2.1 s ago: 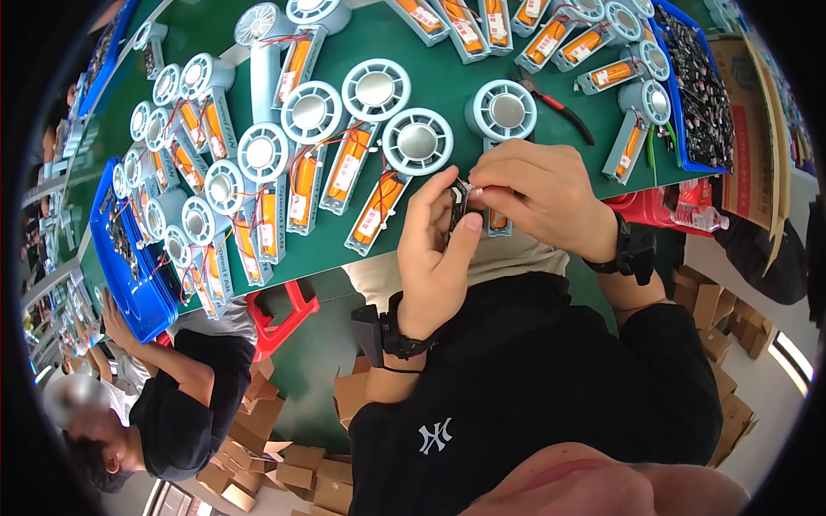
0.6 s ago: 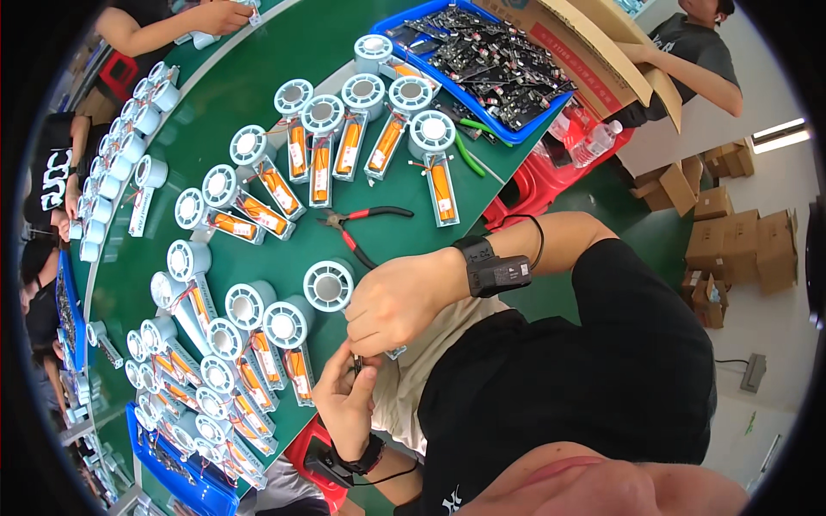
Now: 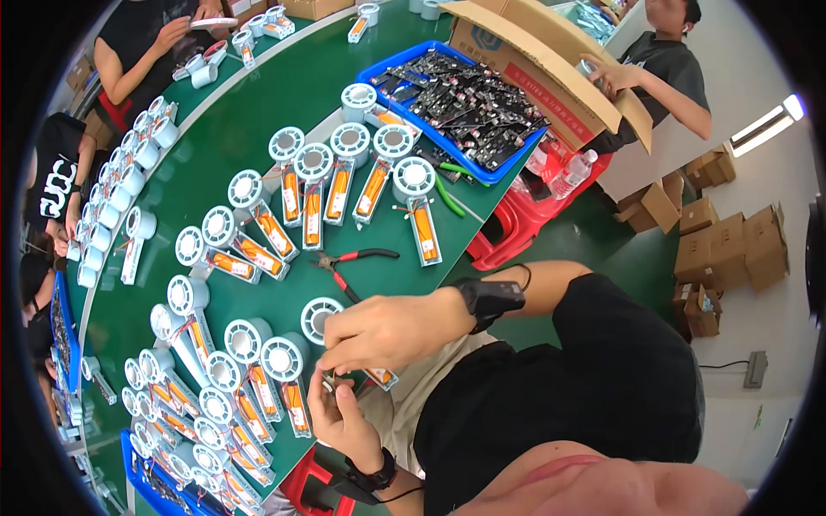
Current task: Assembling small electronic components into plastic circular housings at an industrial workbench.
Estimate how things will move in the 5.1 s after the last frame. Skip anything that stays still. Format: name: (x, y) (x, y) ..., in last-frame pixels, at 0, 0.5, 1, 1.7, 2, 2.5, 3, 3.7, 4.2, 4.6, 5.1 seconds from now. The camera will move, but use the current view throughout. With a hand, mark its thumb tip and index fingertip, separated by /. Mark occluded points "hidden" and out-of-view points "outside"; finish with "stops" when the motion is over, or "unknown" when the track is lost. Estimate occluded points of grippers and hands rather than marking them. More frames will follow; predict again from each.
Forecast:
small black circuit board: (330, 387) (331, 397) (343, 373) (340, 371) (342, 370) (344, 368) (335, 373) (355, 369) (353, 366) (365, 355) (362, 349)
left hand: (343, 384)/(320, 366) (341, 385)/(316, 367) (360, 367)/(327, 349) (361, 364)/(333, 347) (363, 356)/(336, 341) (355, 358)/(333, 342) (347, 359)/(319, 347) (371, 367)/(350, 343) (376, 370)/(360, 343) (384, 362)/(376, 340) (373, 356)/(359, 330)
right hand: (349, 380)/(340, 368) (345, 377)/(339, 369) (353, 352)/(337, 348) (353, 353)/(332, 354) (352, 346)/(333, 338) (381, 354)/(368, 356) (373, 344)/(363, 340) (363, 347)/(368, 354) (373, 352)/(377, 356) (391, 341)/(395, 345) (379, 337)/(379, 336)

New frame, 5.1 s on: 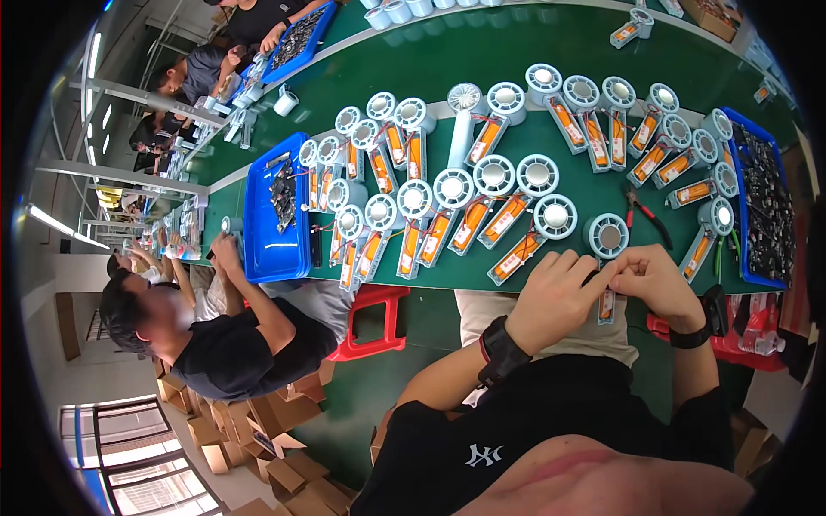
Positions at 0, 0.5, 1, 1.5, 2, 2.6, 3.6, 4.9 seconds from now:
small black circuit board: (594, 276) (609, 277) (609, 270) (600, 273) (598, 278) (597, 280) (618, 282) (613, 282)
left hand: (595, 289)/(613, 263) (602, 291)/(609, 262) (616, 287)/(611, 259) (609, 287)/(599, 262) (605, 289)/(596, 265) (604, 291)/(597, 267) (611, 275)/(599, 277) (625, 313)/(595, 282)
right hand: (611, 282)/(609, 282) (623, 285)/(619, 279) (624, 271)/(623, 260) (621, 266)/(617, 256) (622, 278)/(616, 263) (618, 271)/(615, 256) (626, 264)/(626, 253) (621, 256)/(621, 251)

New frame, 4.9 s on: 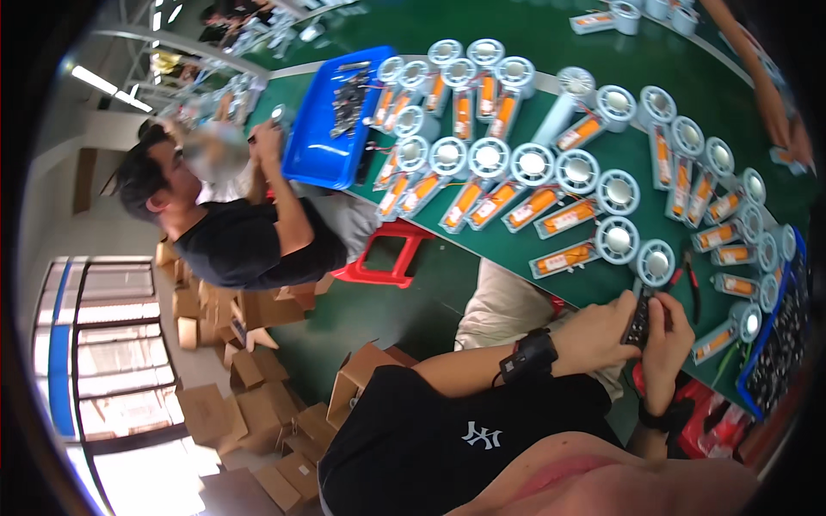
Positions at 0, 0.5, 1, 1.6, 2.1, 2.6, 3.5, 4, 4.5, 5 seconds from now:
light blue handheld fan housing: (647, 288) (652, 279) (640, 272) (574, 34) hidden hidden (422, 11) stops
small black circuit board: (638, 321) (644, 310) (637, 288) (566, 32) hidden hidden (437, 8) stops
light blue handheld fan housing: (608, 19) hidden hidden hidden hidden hidden (648, 298) stops
left hand: (635, 357)/(624, 314) (642, 327)/(628, 314) (638, 336)/(628, 308) (635, 344)/(637, 327) (627, 349)/(629, 333) (625, 331)/(637, 304) (613, 323)/(630, 299) (590, 319)/(600, 293) (598, 356)/(610, 340) (569, 328)/(582, 290)
right hand: (656, 303)/(657, 298) (657, 302)/(663, 296) (648, 317)/(664, 302) (634, 37)/(633, 29) (560, 6)/(551, 2) unknown

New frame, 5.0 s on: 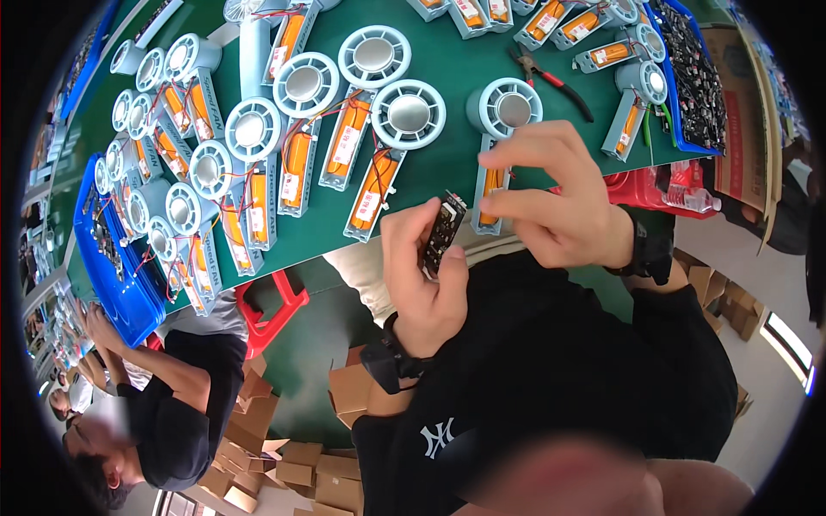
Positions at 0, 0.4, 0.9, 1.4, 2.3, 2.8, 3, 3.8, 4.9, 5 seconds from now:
small black circuit board: (443, 233) (460, 219) (462, 215) (450, 212) (458, 198) (453, 198) (466, 203) (476, 210) (485, 215) (483, 215)
light blue handheld fan housing: outside outside outside outside outside outside outside (522, 46) (402, 11) (403, 21)
left hand: (455, 248)/(431, 202) (461, 244)/(451, 201) (473, 230)/(451, 191) (460, 230)/(447, 190) (454, 209)/(450, 177) (470, 209)/(461, 173) (486, 213)/(474, 172) (494, 218)/(479, 177) (503, 220)/(494, 187) (504, 220)/(494, 188)
right hand: (524, 194)/(495, 197) (495, 201)/(484, 185) (488, 197)/(486, 179) (495, 195)/(492, 177) (504, 207)/(493, 181) outside outside (530, 155)/(510, 157) (445, 47)/(423, 42) (454, 54)/(435, 48)

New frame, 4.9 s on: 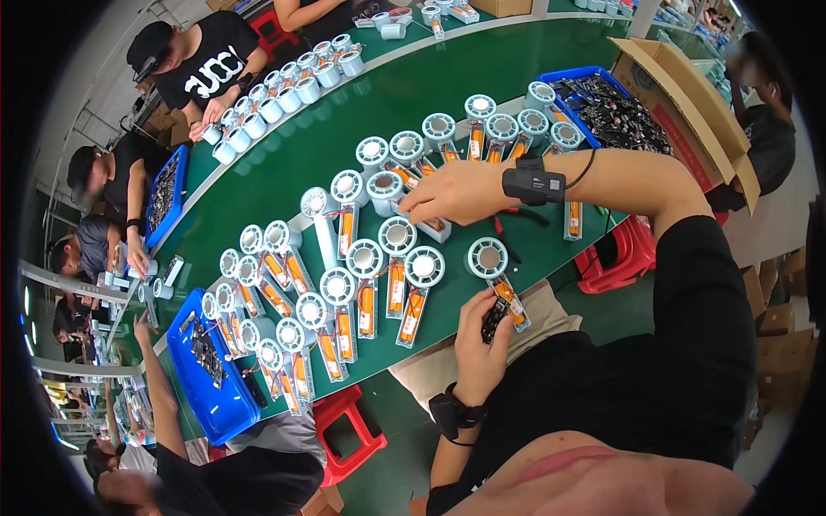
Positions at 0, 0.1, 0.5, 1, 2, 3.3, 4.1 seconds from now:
small black circuit board: (494, 319) (493, 320) (490, 325) (495, 326) (491, 302) (507, 305) (496, 305)
right hand: (438, 218)/(423, 220) (445, 221)/(432, 221) (506, 238)/(494, 237) (525, 301)/(515, 286) (518, 285)/(505, 282) (528, 266)/(520, 251) (519, 284)/(511, 281)

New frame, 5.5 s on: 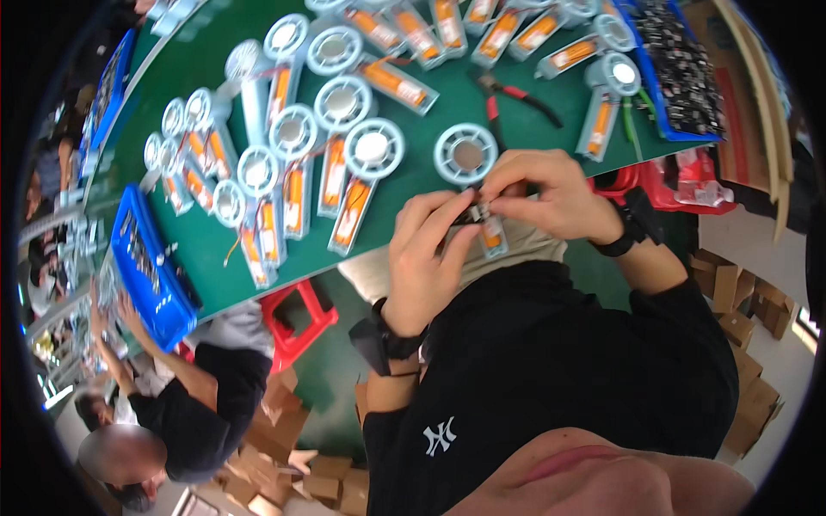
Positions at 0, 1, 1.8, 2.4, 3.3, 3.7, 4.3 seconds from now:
small black circuit board: (470, 213) (463, 211) (451, 212) (447, 214) (471, 195) (466, 194) (464, 194)
left hand: (470, 230)/(464, 197) (469, 220)/(472, 191) (457, 215)/(460, 190) (452, 224)/(461, 199) (485, 205)/(478, 181) (484, 197)/(477, 179) (482, 196)/(470, 180)
right hand: (492, 208)/(483, 192) (492, 198)/(487, 187) (487, 215)/(493, 195) (480, 214)/(498, 199) (501, 182)/(492, 170) (488, 170)/(480, 161) (492, 165)/(482, 154)

